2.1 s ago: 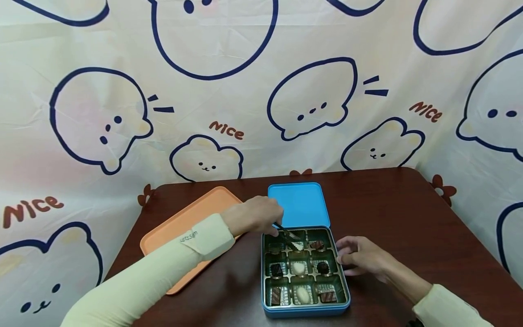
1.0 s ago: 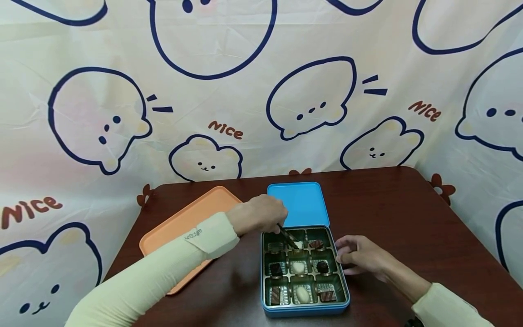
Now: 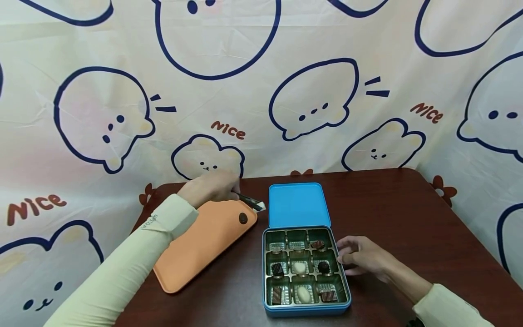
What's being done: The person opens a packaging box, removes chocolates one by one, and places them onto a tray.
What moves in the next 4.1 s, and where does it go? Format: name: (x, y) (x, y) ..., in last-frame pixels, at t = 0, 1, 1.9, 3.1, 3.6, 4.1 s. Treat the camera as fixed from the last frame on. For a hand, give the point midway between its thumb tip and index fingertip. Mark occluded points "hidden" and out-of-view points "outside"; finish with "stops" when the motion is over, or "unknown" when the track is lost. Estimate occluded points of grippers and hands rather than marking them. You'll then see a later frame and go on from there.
black tongs: (248, 201) (220, 203) (255, 198) (307, 229) (309, 233) (311, 235)
white rectangular chocolate: (261, 205) (229, 207) stops
left hand: (228, 200) (204, 203) (237, 204) (291, 229) (294, 233) (297, 232)

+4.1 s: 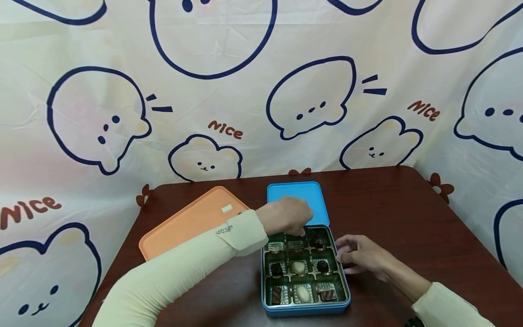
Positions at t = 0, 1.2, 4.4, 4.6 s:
black tongs: (310, 234) (311, 235) (214, 188) (223, 185)
brown rectangular chocolate: (317, 243) (317, 243) (216, 200) (216, 200)
left hand: (295, 231) (297, 230) (196, 192) (207, 190)

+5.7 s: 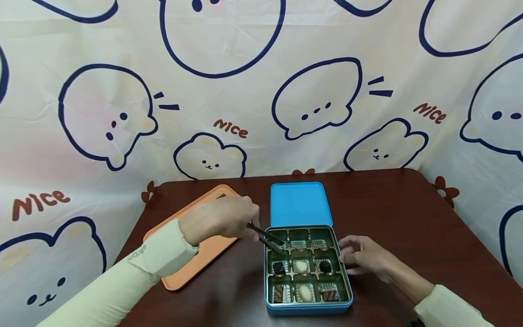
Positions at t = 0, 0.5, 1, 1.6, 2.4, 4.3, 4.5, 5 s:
black tongs: (266, 236) (270, 251) (273, 258) (273, 258) (266, 233) (219, 220) (220, 221) (227, 214)
dark square chocolate: (279, 267) (279, 267) (278, 266) (278, 266) (277, 241) (228, 228) stops
left hand: (250, 242) (253, 253) (256, 254) (257, 246) (247, 229) (205, 216) (206, 217) (210, 212)

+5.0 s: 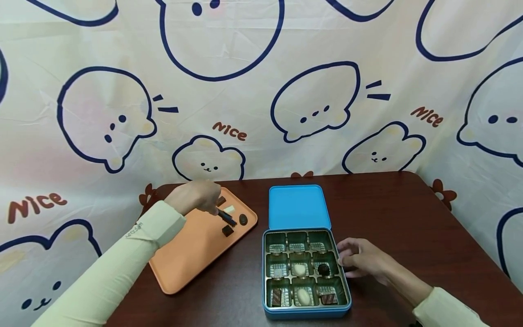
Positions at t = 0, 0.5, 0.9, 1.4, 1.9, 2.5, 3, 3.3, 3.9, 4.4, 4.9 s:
black tongs: (226, 216) (254, 220) (273, 231) (290, 254) (290, 261) (292, 262) (292, 263) (293, 261) (292, 253) (281, 233) (256, 212)
white heart-shaped chocolate: (299, 270) (299, 270) (299, 270) (299, 270) (299, 270) (301, 269) (302, 268) (304, 269) (304, 263) (294, 243) (270, 219)
left hand: (209, 214) (235, 222) (254, 233) (270, 250) (273, 253) (275, 252) (275, 252) (276, 253) (273, 246) (262, 231) (234, 214)

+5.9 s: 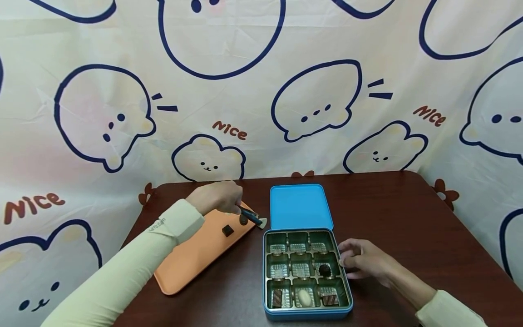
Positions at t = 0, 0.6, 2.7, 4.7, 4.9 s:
black tongs: (250, 216) (252, 217) (208, 209) (244, 203) (262, 208)
white heart-shaped chocolate: (262, 223) (262, 222) (218, 213) (212, 210) (212, 210)
left hand: (229, 212) (234, 215) (191, 205) (223, 202) (241, 213)

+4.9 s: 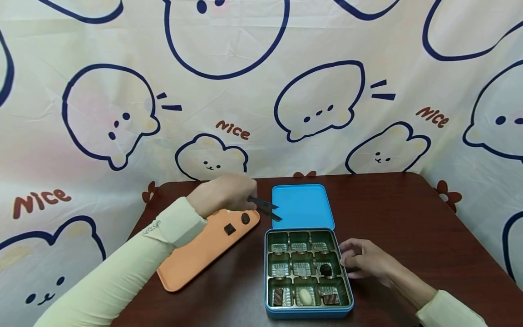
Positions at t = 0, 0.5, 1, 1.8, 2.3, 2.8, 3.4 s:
black tongs: (264, 207) (298, 229) (312, 249) (318, 259) (321, 260) (321, 260) (318, 257)
left hand: (243, 211) (284, 228) (298, 242) (302, 252) (304, 252) (303, 250) (300, 250)

